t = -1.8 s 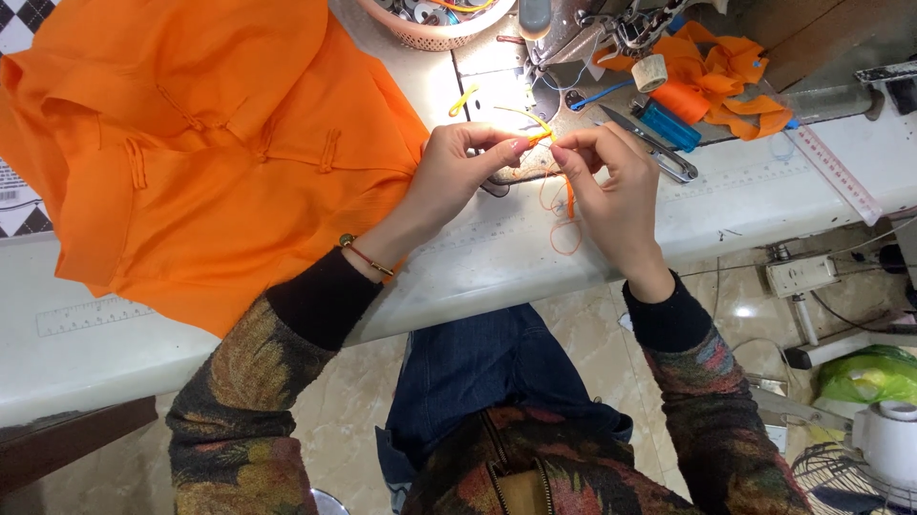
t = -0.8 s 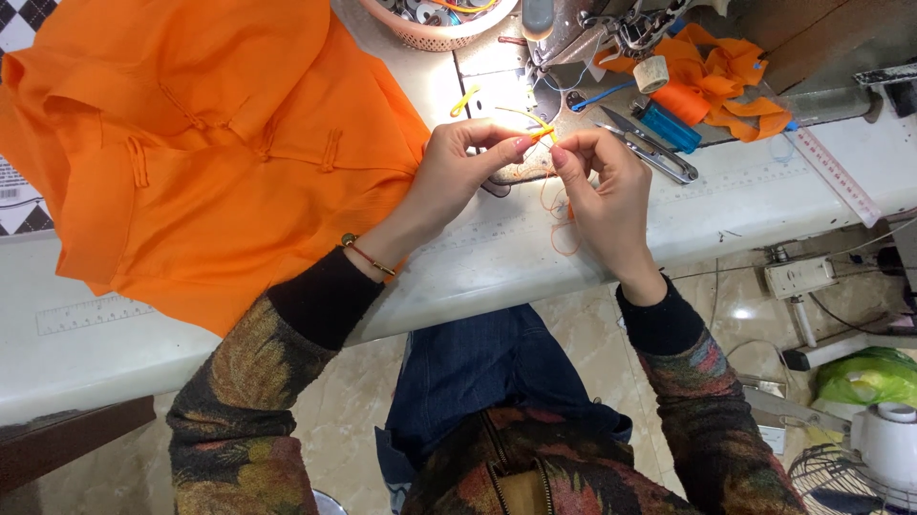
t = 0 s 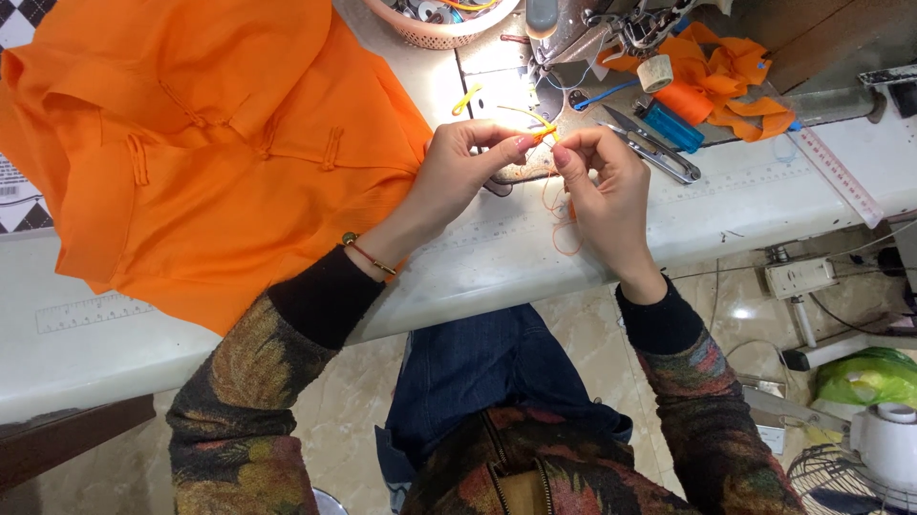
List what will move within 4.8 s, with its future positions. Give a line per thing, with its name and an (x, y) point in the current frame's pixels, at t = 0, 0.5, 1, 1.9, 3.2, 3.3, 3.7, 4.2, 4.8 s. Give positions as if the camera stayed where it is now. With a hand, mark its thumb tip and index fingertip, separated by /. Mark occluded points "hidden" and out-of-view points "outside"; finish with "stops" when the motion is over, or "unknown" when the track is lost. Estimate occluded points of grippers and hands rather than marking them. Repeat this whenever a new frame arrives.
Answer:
small folded orange fabric cord: (542, 133) (542, 134) (545, 136) (506, 148) (486, 91) (485, 88) (492, 91) (497, 97) (489, 92)
sewing needle with orange thread: (553, 143) (553, 143) (550, 144) hidden (600, 266) (622, 242) (523, 132) (507, 105) (504, 115)
left hand: (535, 141)/(540, 141) (535, 143)/(541, 137) (537, 147)/(542, 140) (537, 147)/(534, 148) (487, 97)/(491, 111) (485, 96)/(490, 104) (490, 98)/(493, 109) (494, 106)/(497, 115) (489, 100)/(491, 107)
right hand: (559, 143)/(558, 147) (558, 146)/(555, 149) (554, 143)/(553, 146) (512, 155)/(505, 155) (661, 364)/(642, 326) (670, 305)/(680, 320) (526, 137)/(529, 126) (511, 111)/(517, 114) (608, 173)/(628, 124)

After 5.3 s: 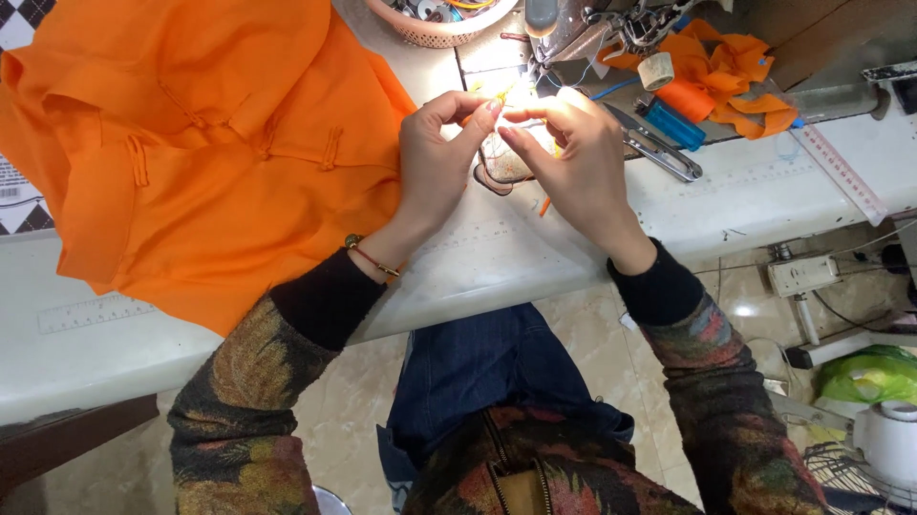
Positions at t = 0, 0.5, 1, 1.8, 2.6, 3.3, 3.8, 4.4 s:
small folded orange fabric cord: (497, 99) (498, 99) (492, 93) (487, 90) (528, 132) stops
sewing needle with orange thread: (502, 120) (516, 159) (612, 277) (748, 305) (565, 241) stops
left hand: (495, 105)/(499, 117) (494, 105)/(497, 118) (489, 101)/(493, 113) (486, 98)/(490, 113) (527, 130)/(527, 140) (523, 131)/(515, 142) (515, 135)/(511, 148) (520, 119)/(535, 122)
right hand: (503, 128)/(512, 126) (527, 162)/(523, 172) (685, 386)/(688, 402) (876, 346)/(901, 318) (547, 121)/(545, 124) (544, 119)/(548, 127) (551, 115)/(556, 128) (557, 109)/(554, 114)

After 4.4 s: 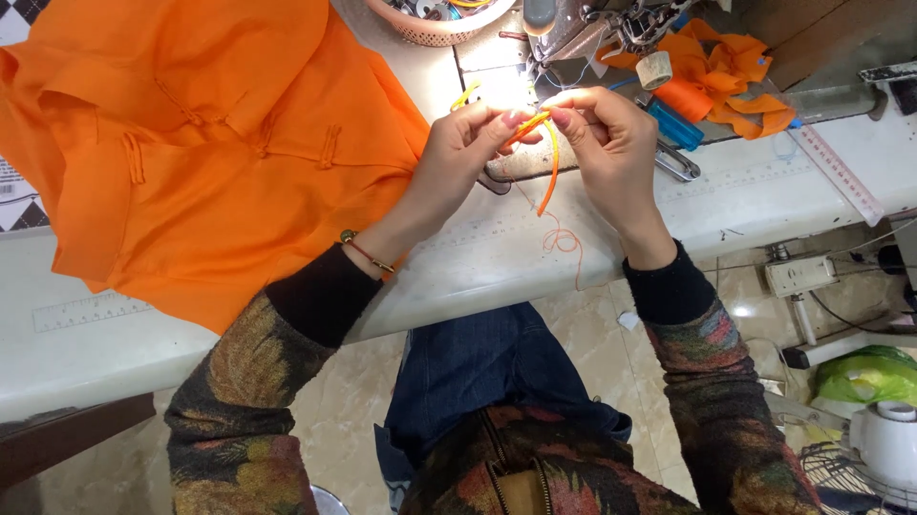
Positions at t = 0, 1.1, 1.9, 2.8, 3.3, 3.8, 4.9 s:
small folded orange fabric cord: (527, 124) (505, 114) (529, 120) (531, 130) (539, 129) (534, 136) (540, 131)
sewing needle with orange thread: (562, 240) (562, 240) (562, 240) (562, 240) (562, 240) (562, 240) (577, 156)
left hand: (517, 118)/(532, 121) (504, 108)/(497, 99) (525, 128)/(534, 119) (527, 131)/(530, 130) (529, 131)/(531, 137) (529, 140)/(536, 142) (528, 145)/(531, 136)
right hand: (554, 108)/(551, 113) (517, 155)/(504, 165) (550, 120)/(546, 124) (550, 129)/(549, 134) (551, 130)/(550, 116) (544, 135)/(546, 131) (593, 137)/(582, 124)

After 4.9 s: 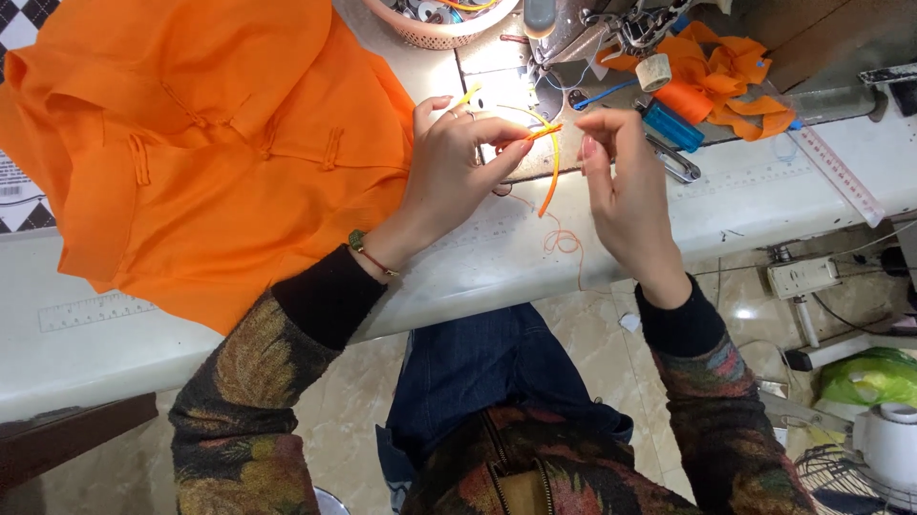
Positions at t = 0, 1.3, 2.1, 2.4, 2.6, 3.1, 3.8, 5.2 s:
sewing needle with orange thread: (577, 157) (553, 146) stops
right hand: (593, 139)/(582, 126) (556, 143)/(554, 139) (556, 142)/(553, 139) (554, 141)/(552, 141) (550, 142)/(551, 142) (552, 142)/(552, 141) (550, 145)/(552, 123) (552, 146)/(552, 142)

